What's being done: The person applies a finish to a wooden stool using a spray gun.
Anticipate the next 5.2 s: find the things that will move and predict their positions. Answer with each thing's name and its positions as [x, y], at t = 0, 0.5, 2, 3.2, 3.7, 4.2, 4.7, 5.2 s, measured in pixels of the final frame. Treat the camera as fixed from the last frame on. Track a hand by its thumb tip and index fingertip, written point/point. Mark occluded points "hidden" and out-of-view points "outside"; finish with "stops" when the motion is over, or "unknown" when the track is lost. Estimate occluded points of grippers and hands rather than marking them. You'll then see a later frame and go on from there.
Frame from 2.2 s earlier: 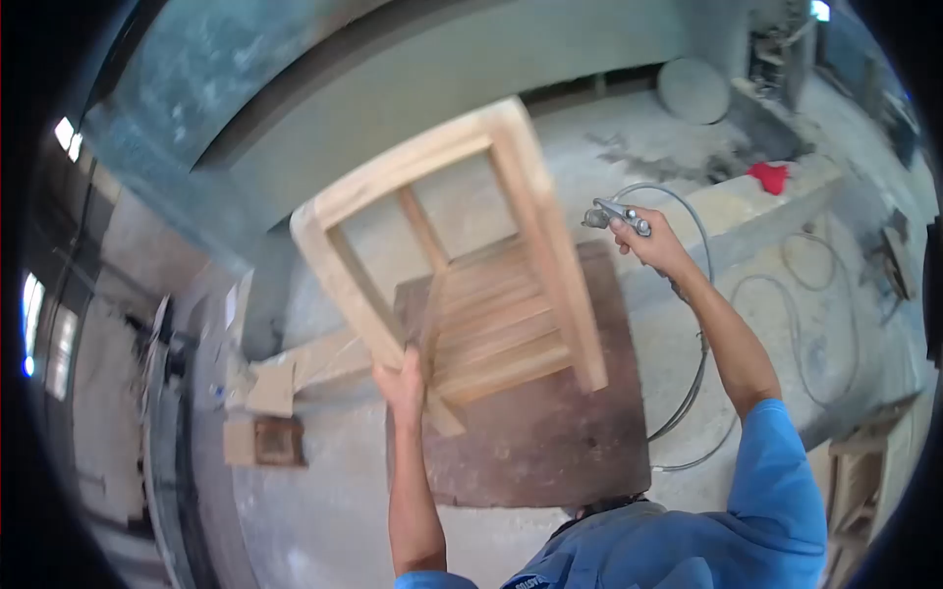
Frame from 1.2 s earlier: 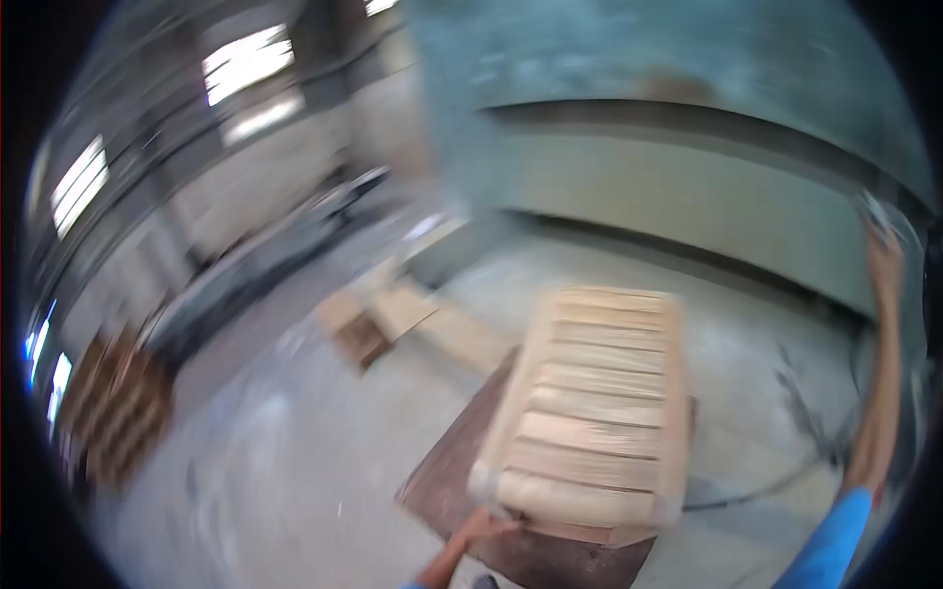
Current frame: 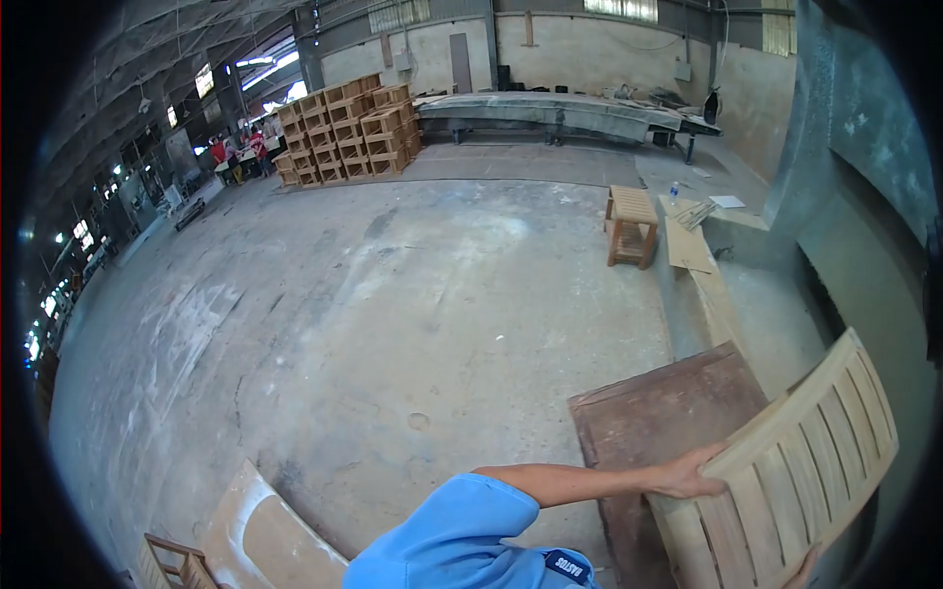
slatted wooden stool: [774, 486] [756, 479] [471, 450] [280, 262] [280, 243] [264, 220] [257, 203] [250, 194]
left hand: [723, 487]/[738, 442] [690, 435]/[693, 422] [353, 417]/[394, 417] [236, 282]/[243, 286] [247, 222]/[251, 228] [239, 222]/[240, 229] [238, 200]/[239, 205] [234, 194]/[234, 199]

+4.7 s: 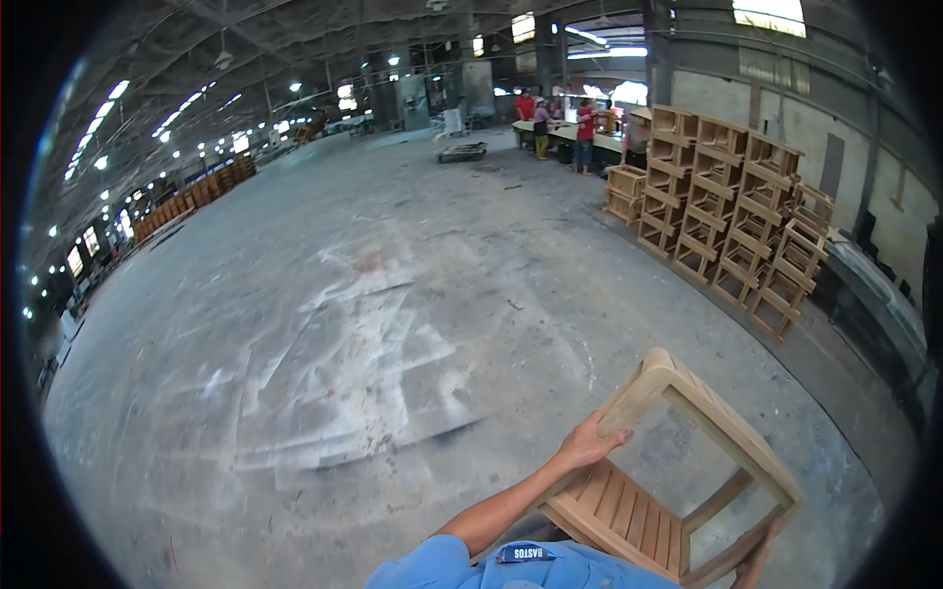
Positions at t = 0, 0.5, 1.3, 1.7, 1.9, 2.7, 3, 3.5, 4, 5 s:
slatted wooden stool: [670, 471] [625, 310] [600, 208] [594, 187] [598, 178] [602, 161] [610, 161] [614, 153] [624, 156] [637, 170]
left hand: [628, 433]/[610, 417] [583, 281]/[573, 284] [571, 193]/[566, 199] [573, 175]/[569, 179] [578, 166]/[575, 170] [589, 151]/[587, 154] [598, 152]/[596, 154] [604, 146]/[602, 147] [612, 152]/[611, 153] [623, 168]/[621, 170]
right hand: [780, 518]/[760, 521] [723, 346]/[714, 361] [657, 226]/[654, 239] [639, 202]/[636, 214] [637, 194]/[634, 204] [630, 172]/[629, 182] [636, 168]/[639, 180] [636, 164]/[639, 172] [642, 166]/[644, 171] [650, 173]/[655, 180]

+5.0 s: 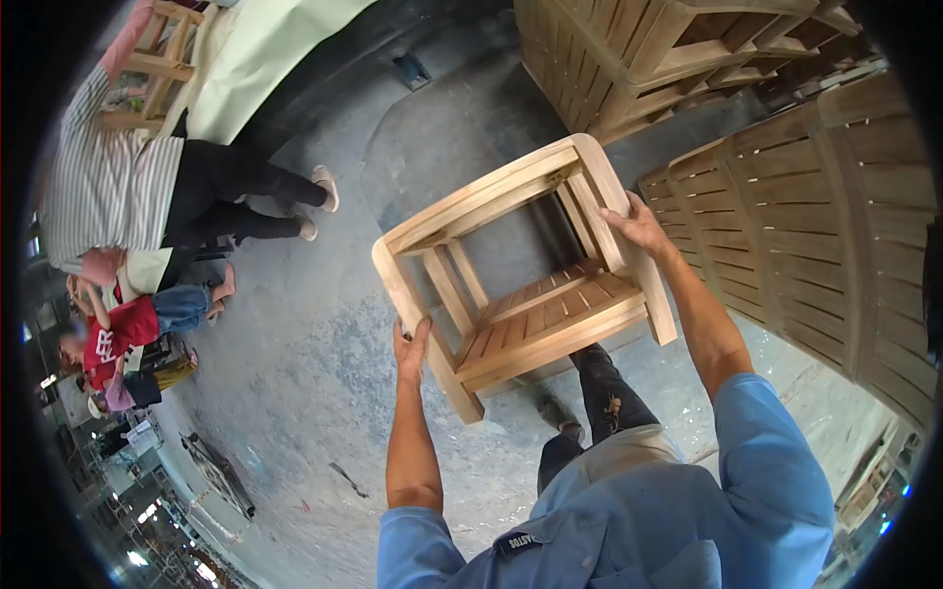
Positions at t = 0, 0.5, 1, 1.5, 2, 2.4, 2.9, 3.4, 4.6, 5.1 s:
slatted wooden stool: [523, 272] [544, 300] [544, 300] hidden hidden hidden hidden hidden hidden hidden
left hand: [429, 322]/[404, 315] [495, 460]/[480, 448] [583, 435]/[577, 440] [747, 426]/[743, 421] [852, 403]/[851, 399] [848, 438]/[847, 432] [863, 433]/[863, 431] [870, 444]/[869, 438] [872, 462]/[871, 463] [886, 468]/[885, 466]
right hand: [601, 211]/[618, 192] [700, 461]/[702, 458] [667, 522]/[662, 518] [717, 533]/[709, 534] [734, 519]/[726, 518] [782, 524]/[775, 522] [803, 517]/[798, 516] [815, 523]/[811, 522] [842, 522]/[838, 523] [846, 503]/[844, 505]

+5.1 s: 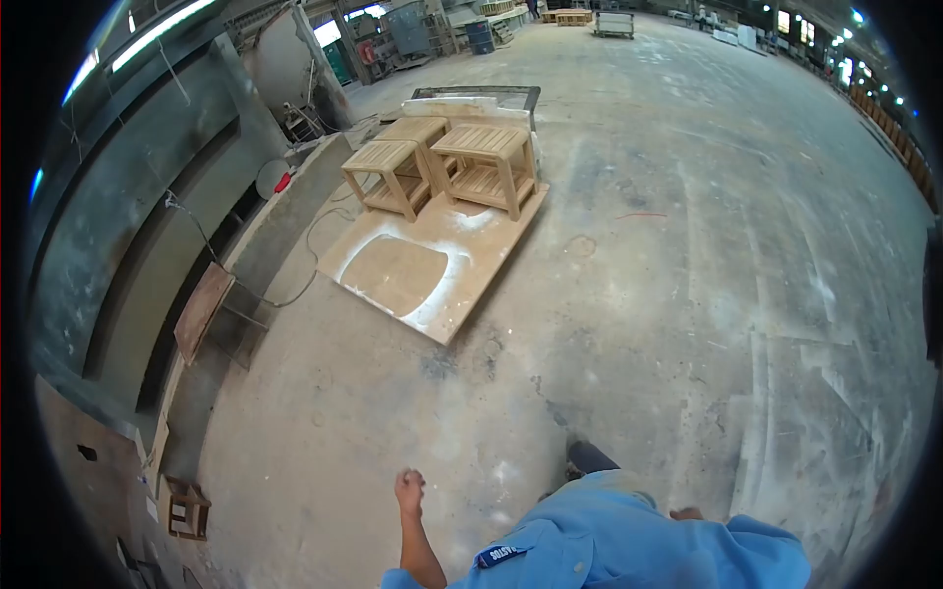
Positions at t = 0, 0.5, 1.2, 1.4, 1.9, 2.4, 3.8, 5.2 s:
slatted wooden stool: [486, 166] [486, 166] [486, 166] [486, 166] [487, 165] [499, 184] [434, 250] [211, 336]
left hand: [414, 472]/[415, 470] [461, 426]/[462, 429] [380, 269]/[378, 276] [417, 329]/[412, 330] [423, 302]/[423, 314] [405, 238]/[401, 248] [371, 260]/[381, 286] [164, 377]/[174, 379]
right hand: [663, 515]/[673, 510] [594, 260]/[601, 265] [537, 209]/[542, 224] [533, 176]/[535, 187] [519, 149]/[516, 162] [537, 165]/[536, 183] [460, 176]/[469, 190] [216, 259]/[221, 269]

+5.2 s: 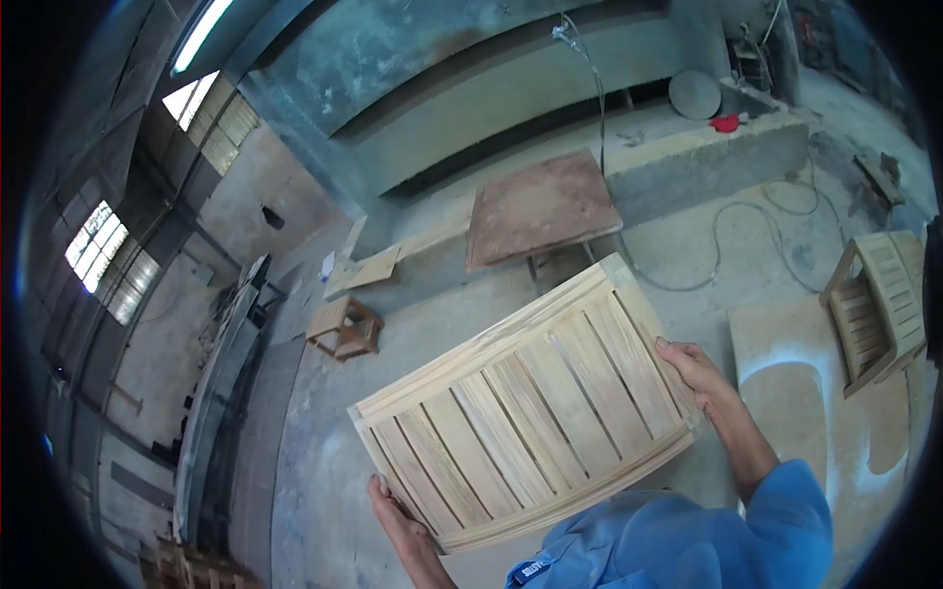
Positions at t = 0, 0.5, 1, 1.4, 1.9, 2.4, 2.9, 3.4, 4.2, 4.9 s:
slatted wooden stool: [523, 409] [514, 224] [515, 165] [523, 149] [521, 137] [520, 132] [517, 129] [516, 133] stops
metal spray gun with hose: [564, 35] [564, 35] [564, 35] [564, 35] [564, 35] [564, 32] [544, 19] [538, 78] [534, 80] [517, 83]
brown square turntable: [541, 209] [541, 209] [541, 209] [541, 209] [541, 209] [541, 209] [541, 209] [541, 209] [558, 233] [549, 229]
left hand: [370, 476]/[393, 467] [389, 254]/[411, 255] [425, 179]/[440, 185] [457, 159]/[460, 170] [460, 151]/[458, 163] [462, 158]/[459, 168] [463, 153]/[460, 165] [460, 165]/[460, 172] [464, 191]/[473, 199] [465, 192]/[473, 200]
right hand: [658, 343]/[647, 357] [625, 173]/[618, 188] [584, 125]/[582, 137] [563, 110]/[565, 122] [560, 66]/[566, 53] [571, 41]/[567, 28] [545, 25]/[548, 25] [542, 81]/[543, 82] [540, 84]/[533, 82] [522, 89]/[514, 88]

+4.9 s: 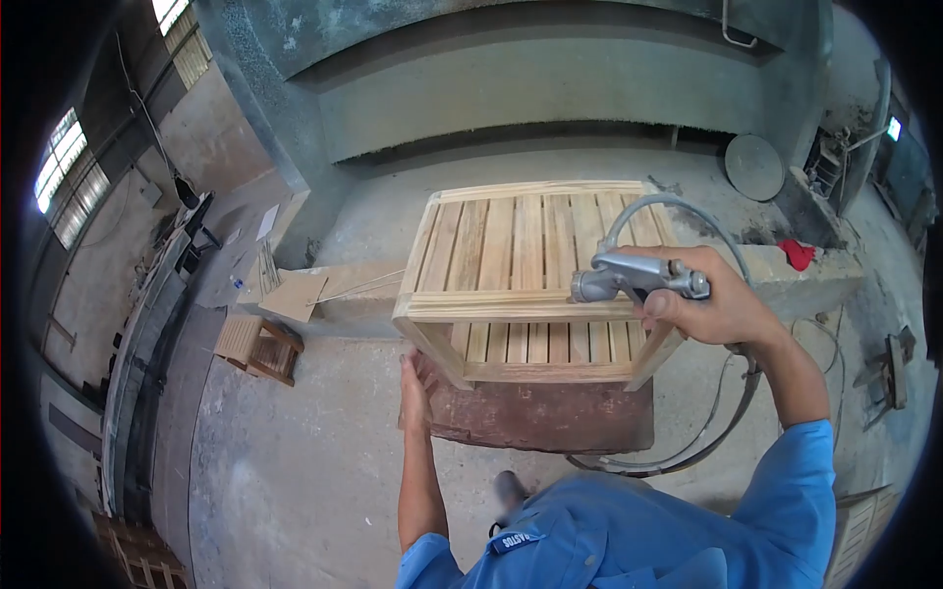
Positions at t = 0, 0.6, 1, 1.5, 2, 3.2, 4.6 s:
slatted wooden stool: [539, 277] [521, 285] [521, 285] [544, 293] [548, 287] [525, 288] [535, 297]
metal spray gun with hose: [641, 278] [431, 170] [713, 190] [697, 380] [572, 388] [538, 355] [568, 399]
brown square turntable: [530, 390] [518, 376] [530, 389] stops
left hand: [402, 357]/[418, 348] [398, 369]/[414, 365] [375, 415]/[384, 417] [428, 261]/[407, 232] [464, 275]/[428, 243] [467, 279]/[424, 252] [464, 279]/[421, 250]
right hand: [644, 303]/[611, 254] [445, 161]/[468, 187] [706, 174]/[720, 206] [705, 390]/[697, 380] [562, 402]/[566, 370] [531, 364]/[540, 336] [563, 411]/[570, 382]

